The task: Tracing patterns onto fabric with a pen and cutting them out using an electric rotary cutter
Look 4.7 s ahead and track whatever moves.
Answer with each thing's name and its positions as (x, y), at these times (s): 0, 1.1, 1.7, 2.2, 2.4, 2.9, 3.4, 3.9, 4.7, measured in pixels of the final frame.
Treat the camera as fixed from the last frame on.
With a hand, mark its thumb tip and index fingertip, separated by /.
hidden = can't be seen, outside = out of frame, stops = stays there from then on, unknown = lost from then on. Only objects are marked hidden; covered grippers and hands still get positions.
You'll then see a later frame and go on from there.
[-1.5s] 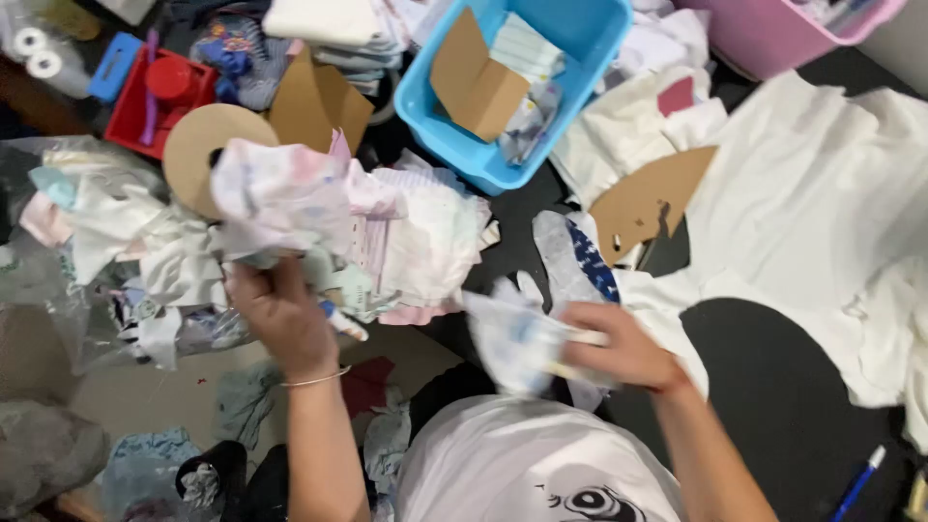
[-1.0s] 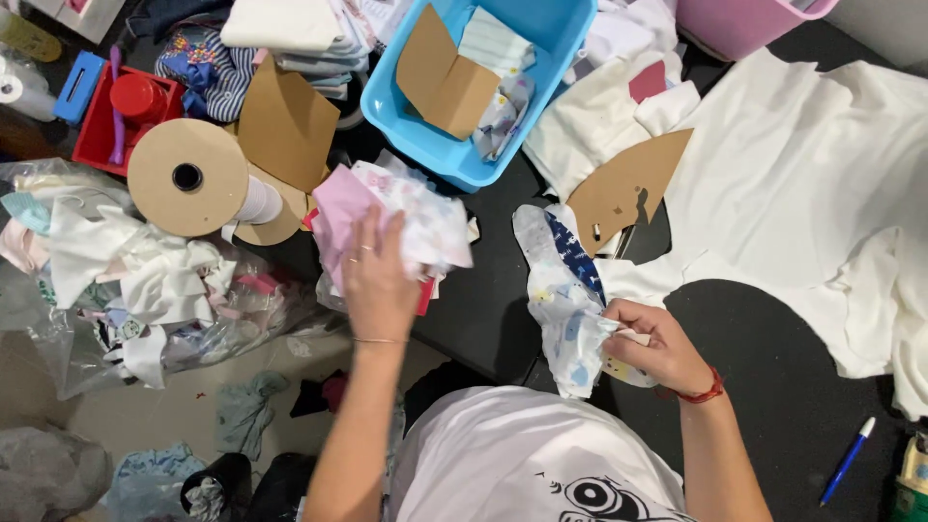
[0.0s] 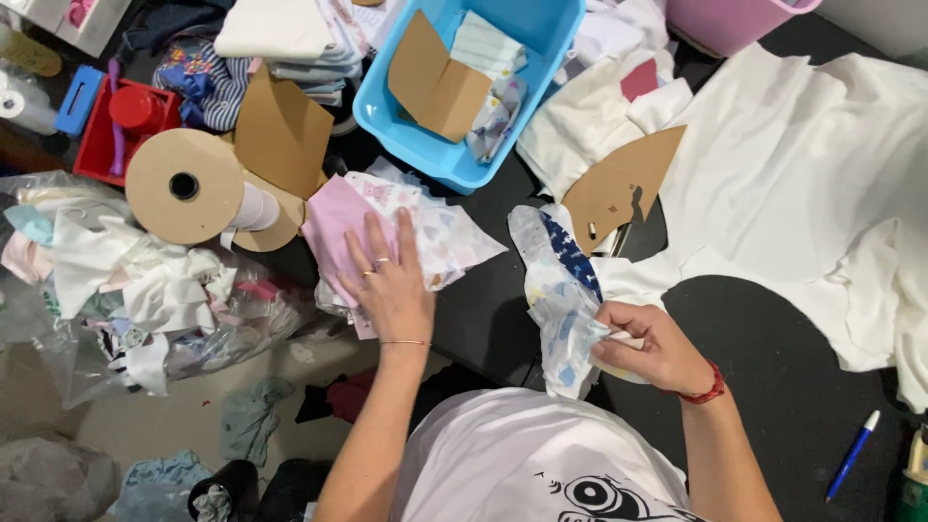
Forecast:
pale blue printed fabric piece: (568, 336) (442, 235) (436, 234) (462, 245) stops
striped fabric piece: hidden hidden (551, 256) (562, 276) (602, 274) (591, 275) (599, 272) (556, 284) (615, 292)
large white fabric: (805, 188) (805, 188) (805, 188) (805, 188) (805, 188) (805, 188) (805, 188) (805, 188) outside
left hand: (430, 281)/(401, 210) (439, 281)/(403, 210) (418, 271)/(390, 225) (436, 294)/(415, 228) (448, 293)/(421, 234) (456, 295)/(417, 234) (449, 303)/(416, 233) (480, 314)/(474, 282) (681, 318)/(674, 313)
right hand: (594, 348)/(600, 349) (488, 249)/(486, 248) (561, 256)/(563, 255) (633, 287)/(631, 284) (699, 287)/(698, 287) (699, 305)/(693, 300) (670, 290)/(675, 295) (712, 324)/(702, 319) (839, 456)/(826, 443)

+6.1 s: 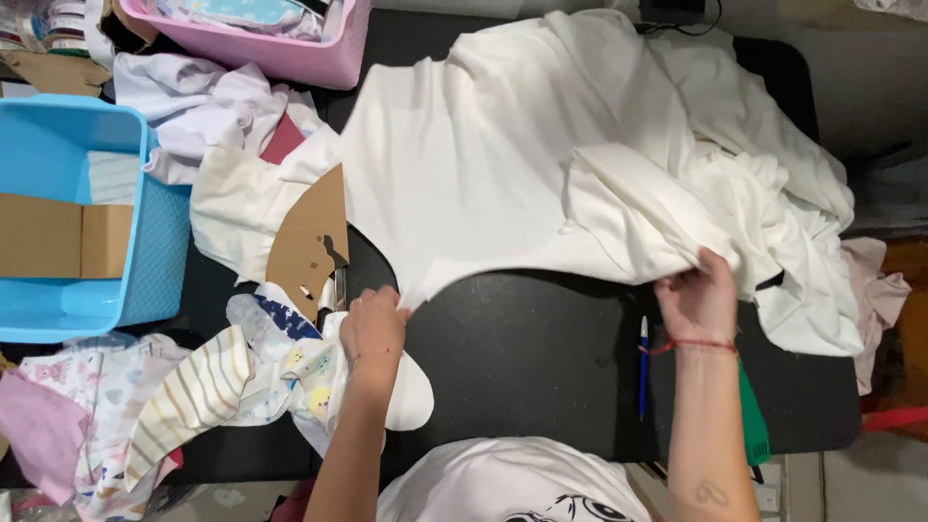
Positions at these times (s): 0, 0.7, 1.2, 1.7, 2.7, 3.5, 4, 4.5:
large white fabric: (587, 167) (676, 122) (628, 226) (652, 236) (666, 208) (725, 158) (677, 264) (667, 267)
left hand: (406, 315)/(394, 308) (369, 225)/(360, 189) (454, 384)/(447, 381) (436, 383)/(432, 366) (436, 305)/(427, 287) (384, 208)/(362, 187) (395, 381)/(412, 373) (523, 278)/(499, 260)
right hand: (700, 246)/(689, 255) outside/(909, 147) outside (852, 308)/(882, 290) (805, 251)/(808, 254) unknown

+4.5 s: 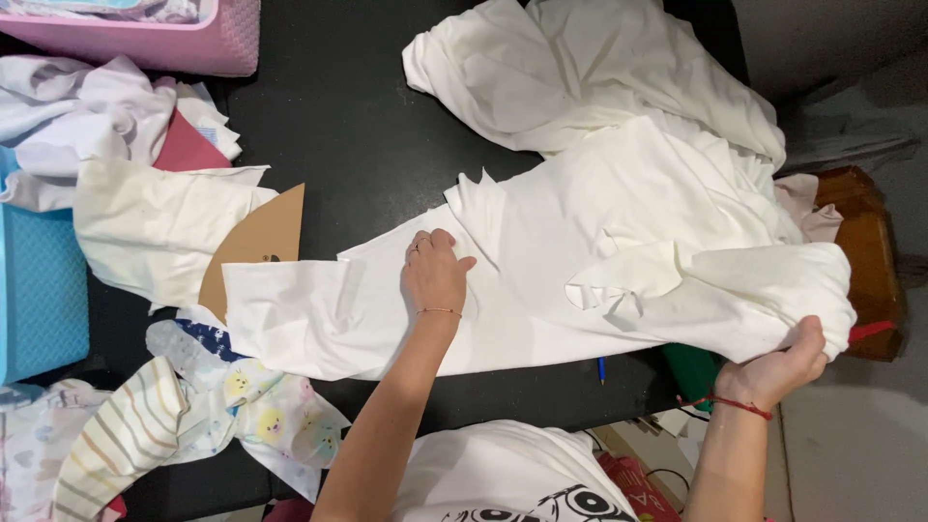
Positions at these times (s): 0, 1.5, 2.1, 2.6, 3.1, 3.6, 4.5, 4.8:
large white fabric: (616, 232) (595, 183) (601, 181) (575, 172) stops
blue pen: (600, 370) (600, 370) (600, 370) (595, 344) (612, 336) (593, 314) (579, 324) (573, 327)
curved cardboard template: (258, 244) (258, 244) (258, 244) (258, 244) (258, 244) (258, 244) (230, 253) (238, 254)
cream fabric cutout: (157, 225) (157, 225) (157, 225) (157, 225) (157, 225) (226, 201) (169, 218) (169, 218)
left hand: (474, 262)/(446, 247) (358, 222)/(346, 235) (471, 279)/(477, 252) (415, 342)/(405, 307) (201, 303)/(155, 283) (250, 268)/(252, 246) (211, 288)/(188, 296) (242, 320)/(229, 316)
right hand: (809, 322)/(820, 307) (635, 133)/(635, 144) (479, 252)/(469, 227) (590, 303)/(602, 302) (610, 337)/(613, 335) (595, 316)/(599, 309) (585, 322)/(587, 315) (579, 323)/(582, 316)

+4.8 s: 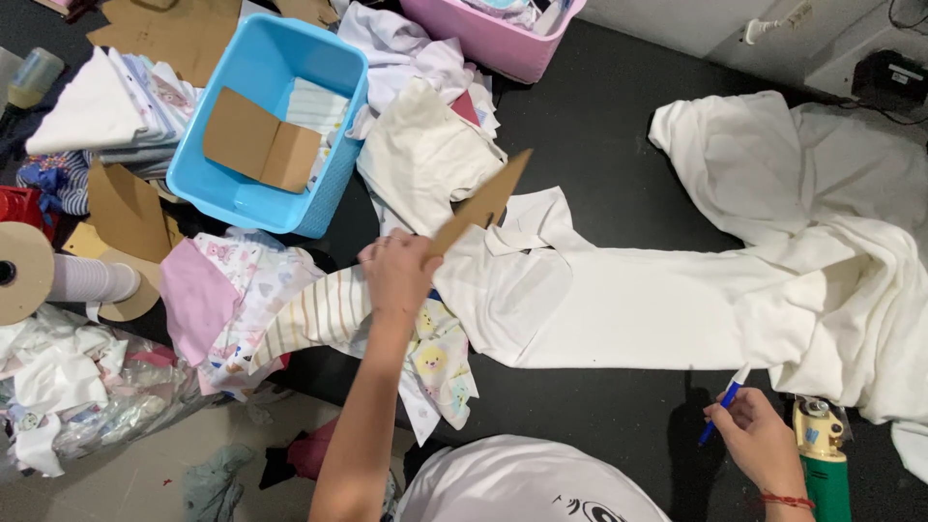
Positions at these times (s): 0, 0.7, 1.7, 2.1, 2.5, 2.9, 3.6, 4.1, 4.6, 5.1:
blue pen: (724, 405) (726, 387) (737, 337) (720, 310) (667, 307) (644, 327) (603, 338) (698, 372) (695, 351) (695, 352)
curved cardboard template: (478, 206) (616, 362) (643, 325) (655, 226) (624, 193) (620, 186) stops
rectangular cardboard template: (128, 212) (128, 212) (128, 212) (128, 212) (128, 212) (128, 212) (145, 224) (614, 324) (621, 317) (623, 320)
left hand: (440, 258)/(432, 250) (527, 340)/(547, 338) (567, 337)/(575, 304) (552, 338)/(559, 304) (439, 334)/(462, 328) (262, 271)/(277, 259) (158, 293)/(144, 276) (605, 388)/(615, 385) (609, 372)/(629, 359) (611, 370)/(630, 357)
right hand: (715, 408)/(718, 402) (710, 387)/(711, 377) (713, 350)/(718, 336) (691, 291)/(697, 289) (683, 277)/(662, 279) (631, 307)/(640, 319) (574, 294)/(559, 289) (658, 345)/(676, 327) (670, 328)/(677, 314) (674, 327)/(679, 312)

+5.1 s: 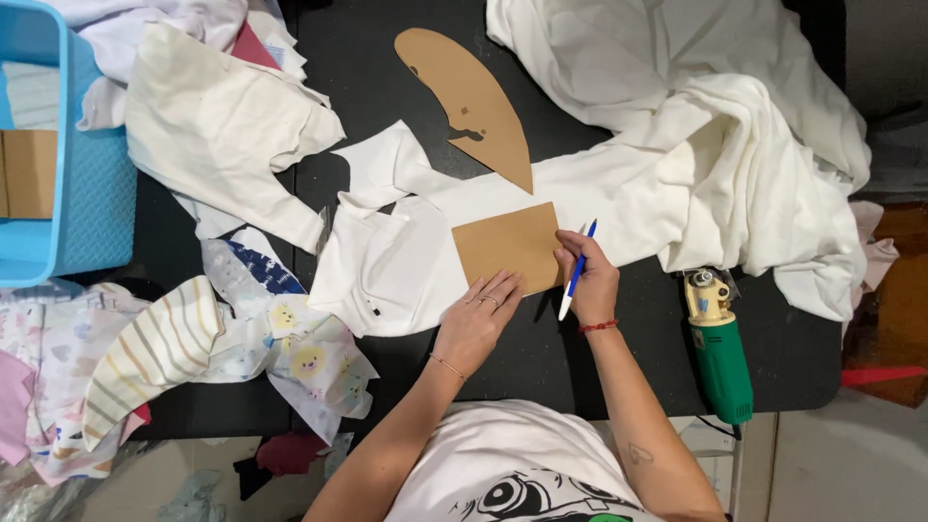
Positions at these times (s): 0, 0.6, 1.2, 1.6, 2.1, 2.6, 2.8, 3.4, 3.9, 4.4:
blue pen: (577, 271) (571, 271) (559, 272) (640, 282) (581, 276) (586, 279) (590, 277) (596, 251) (578, 247) (610, 276)
left hand: (507, 310)/(523, 291) (509, 313)/(529, 288) (507, 314)/(528, 285) (510, 311)/(527, 290) (510, 310)/(527, 289) (512, 306)/(527, 289) (517, 282)/(527, 275) (537, 275)/(542, 229) (541, 283)/(542, 222) (542, 283)/(537, 229)
right hand: (558, 247)/(559, 230) (559, 248)/(559, 229) (553, 254)/(553, 230) (638, 246)/(626, 227) (556, 268)/(571, 245) (559, 271)/(576, 249) (561, 271)/(580, 245) (572, 228)/(579, 216) (563, 226)/(563, 221) (589, 264)/(594, 258)

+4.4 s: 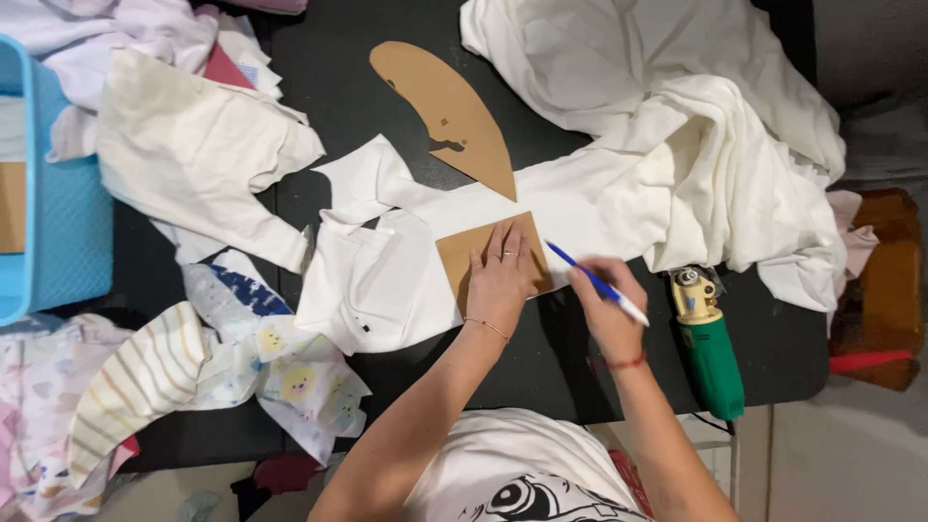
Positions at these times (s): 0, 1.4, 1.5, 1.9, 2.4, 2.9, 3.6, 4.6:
blue pen: (596, 283) (460, 272) (454, 254) (554, 235) (628, 332) stops
rectangular cardboard template: (494, 264) (494, 264) (494, 264) (494, 264) (486, 258) (285, 255) stops
green electric rotary cutter: (706, 342) (706, 342) (706, 342) (706, 342) (709, 332) (690, 408) (500, 407) (451, 302)
left hand: (531, 290)/(523, 237) (530, 301)/(533, 298) (535, 307)/(533, 313) (526, 285)/(532, 258) (465, 312)/(507, 265) (418, 338)/(426, 313) (424, 343)/(440, 335) (428, 342)/(434, 340)
right hand: (575, 272)/(580, 265) (453, 289)/(468, 290) (441, 274)/(453, 269) (548, 235)/(557, 236) (685, 347)/(744, 328) (689, 398)/(682, 383) (487, 416)/(515, 378) (426, 308)/(467, 284)

